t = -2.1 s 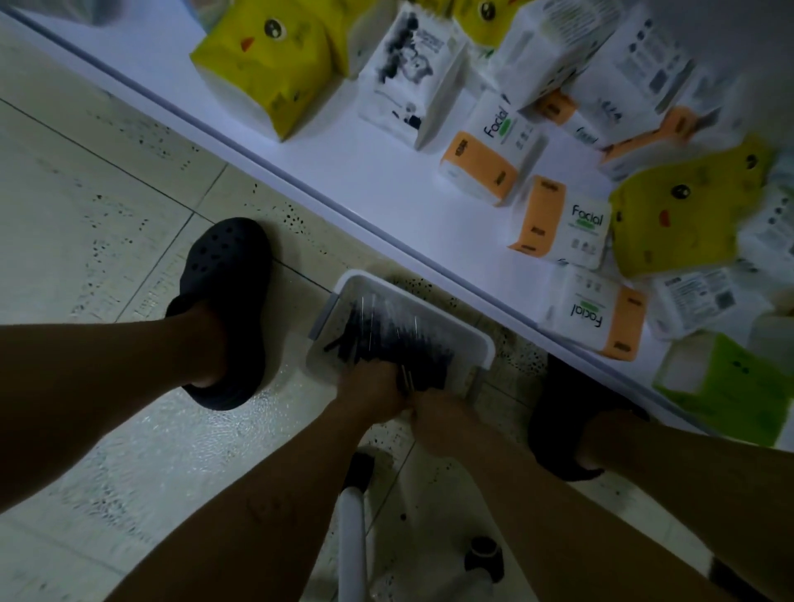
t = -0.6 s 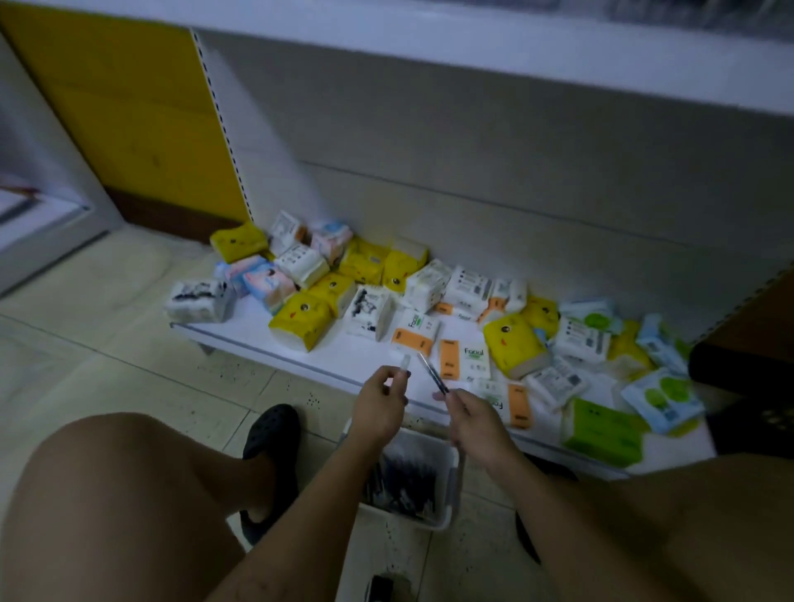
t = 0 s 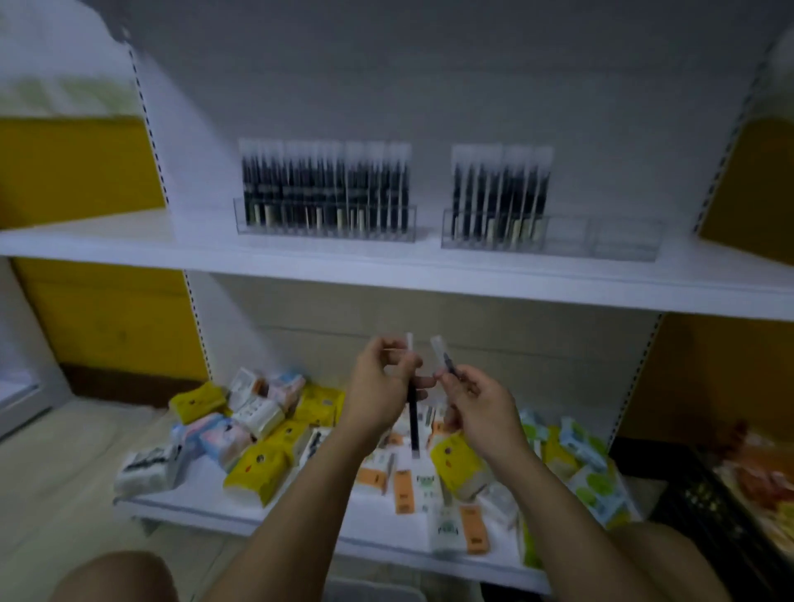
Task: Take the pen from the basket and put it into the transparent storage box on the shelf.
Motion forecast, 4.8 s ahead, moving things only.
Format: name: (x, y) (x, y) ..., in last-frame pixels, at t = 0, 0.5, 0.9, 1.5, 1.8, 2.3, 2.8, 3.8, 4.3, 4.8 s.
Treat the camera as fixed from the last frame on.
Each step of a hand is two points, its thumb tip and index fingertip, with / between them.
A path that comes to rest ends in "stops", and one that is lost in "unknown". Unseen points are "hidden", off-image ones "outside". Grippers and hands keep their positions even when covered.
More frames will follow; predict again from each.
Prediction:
black pen with clear cap: (412, 395) (504, 233) (558, 153) (548, 151) (541, 169) (537, 189) (537, 184) hidden hidden hidden
black pen with cream end: (448, 365) (548, 249) (590, 173) (560, 178) (551, 190) (551, 190) (551, 190) hidden hidden hidden
left hand: (412, 352)/(409, 351) (511, 187)/(512, 158) (568, 111)/(568, 87) (560, 110)/(560, 88) (555, 125)/(553, 104) (558, 147)/(557, 130) (545, 156)/(547, 124) (382, 504)/(371, 470) outside/(338, 584) outside
right hand: (444, 372)/(434, 382) (549, 213)/(552, 192) (595, 139)/(615, 92) (560, 150)/(579, 114) (554, 179)/(566, 116) (554, 193)/(564, 122) (550, 209)/(583, 123) (390, 506)/(393, 465) outside/(400, 592) outside

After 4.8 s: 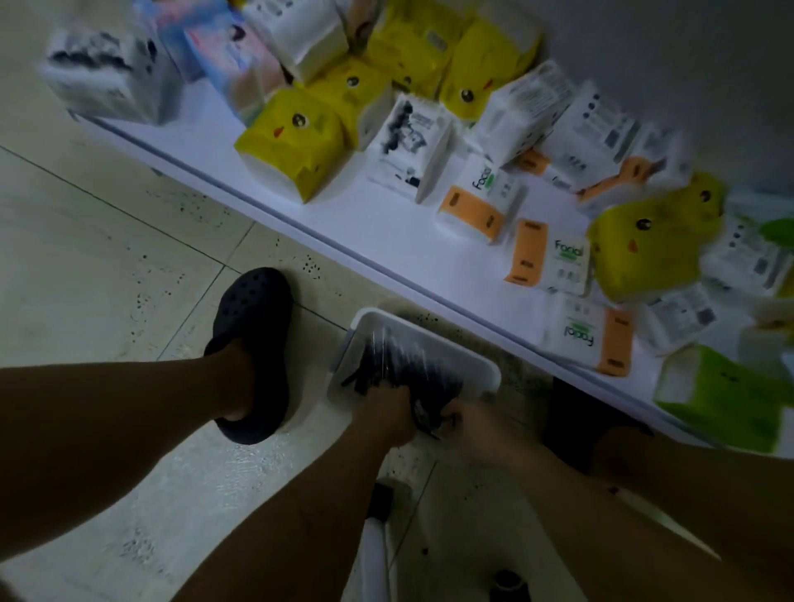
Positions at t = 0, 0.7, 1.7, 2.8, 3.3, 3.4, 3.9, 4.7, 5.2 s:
black pen with clear cap: hidden hidden (382, 364) (702, 432) hidden hidden hidden hidden hidden
black pen with clear cap: hidden hidden (410, 383) (763, 481) hidden hidden hidden hidden hidden
left hand: (408, 417)/(403, 406) (394, 394)/(388, 395) (379, 358)/(391, 374) outside unknown
right hand: (450, 440)/(449, 428) (424, 401)/(420, 380) (402, 381)/(401, 386) outside unknown

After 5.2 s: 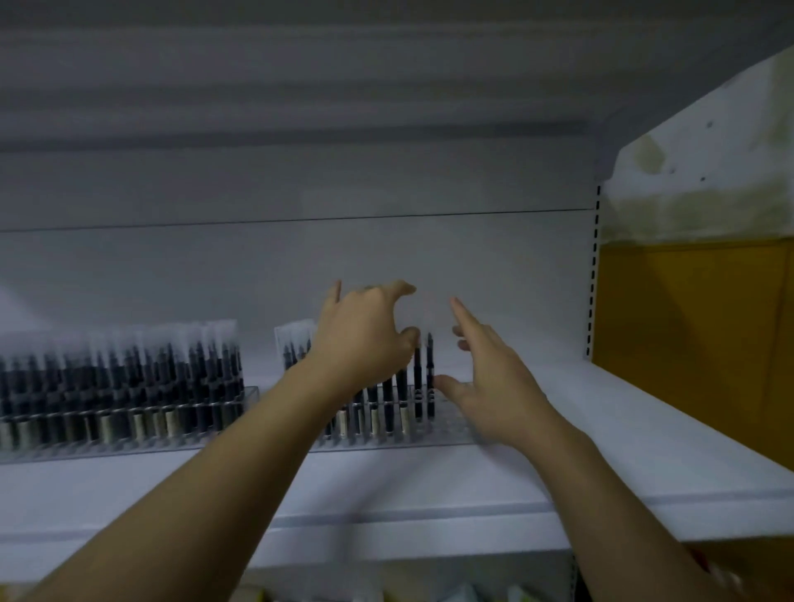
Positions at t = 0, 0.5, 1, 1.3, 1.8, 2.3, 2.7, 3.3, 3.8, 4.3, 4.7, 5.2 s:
left hand: (420, 323)/(414, 279) (338, 490)/(342, 421) outside outside outside outside outside outside outside outside outside outside
right hand: (430, 371)/(453, 287) (353, 488)/(363, 394) outside outside outside outside outside outside outside outside outside outside

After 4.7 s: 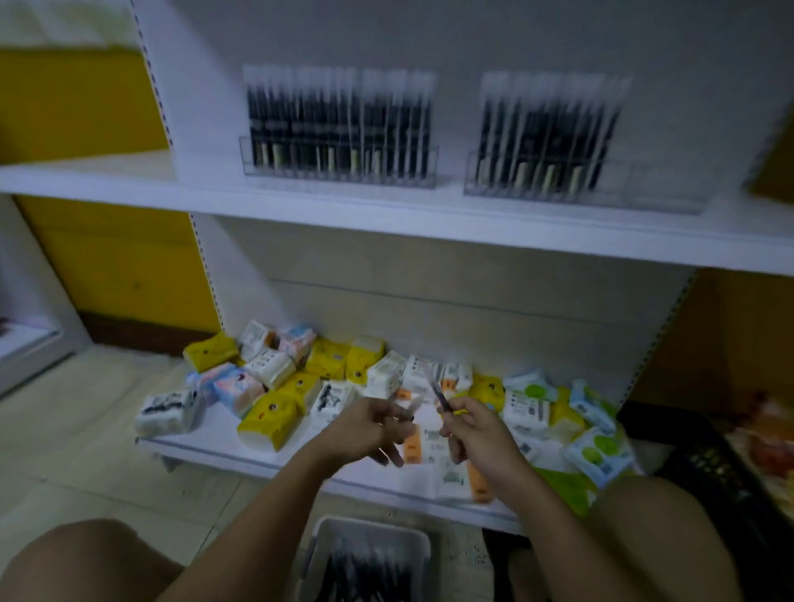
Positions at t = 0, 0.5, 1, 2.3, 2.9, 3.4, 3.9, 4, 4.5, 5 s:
black pen with clear cap: (407, 411) (560, 242) (630, 115) (602, 127) (609, 124) hidden hidden hidden hidden hidden
black pen with cream end: (444, 402) (602, 235) (673, 117) (615, 132) (626, 127) hidden hidden hidden hidden hidden
left hand: (412, 427)/(412, 426) (586, 220)/(578, 227) (649, 99)/(679, 1) (634, 62)/(632, 51) (608, 104)/(627, 49) (488, 249)/(486, 219) (391, 459)/(385, 427) (381, 486)/(375, 455) (342, 550)/(337, 551) (356, 579)/(351, 581)
right hand: (444, 415)/(438, 416) (599, 236)/(586, 239) (673, 101)/(726, 5) (628, 134)/(630, 62) (623, 148)/(669, 46) (500, 251)/(504, 207) (403, 467)/(407, 429) (401, 493)/(404, 460) (394, 558)/(396, 553) (382, 577)/(381, 584)

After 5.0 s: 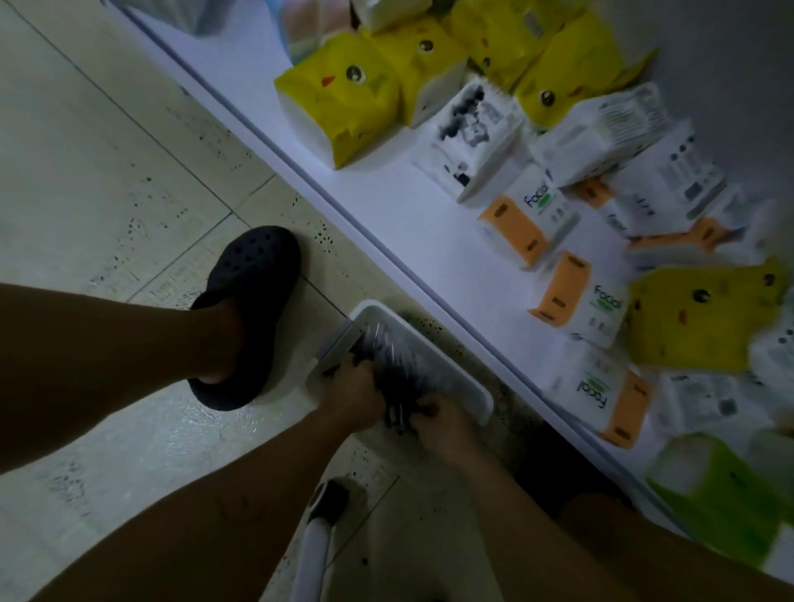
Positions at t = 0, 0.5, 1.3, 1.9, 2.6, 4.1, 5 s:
black pen with cream end: hidden hidden (433, 448) (512, 546) hidden hidden hidden
left hand: (381, 392)/(375, 384) (389, 396)/(384, 382) (395, 388)/(375, 354) (509, 415)/(505, 353) unknown
right hand: (413, 413)/(410, 424) (402, 405)/(398, 418) (429, 413)/(443, 388) (492, 447)/(514, 438) unknown

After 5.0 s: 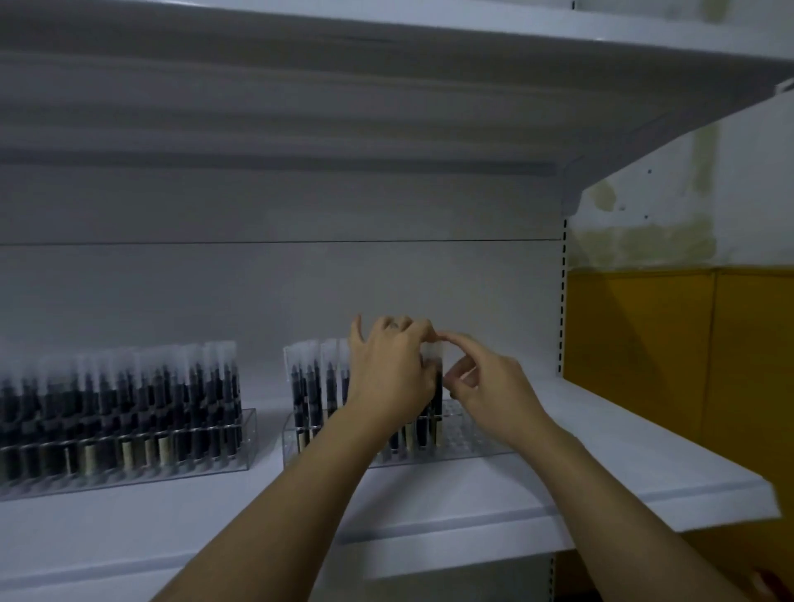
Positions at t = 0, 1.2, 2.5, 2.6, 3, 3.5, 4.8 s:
black pen with cream end: (438, 395) (430, 439) hidden hidden hidden hidden hidden
left hand: (433, 347)/(435, 332) outside/(291, 562) outside outside outside outside outside
right hand: (442, 372)/(429, 328) outside/(283, 565) outside outside outside outside outside

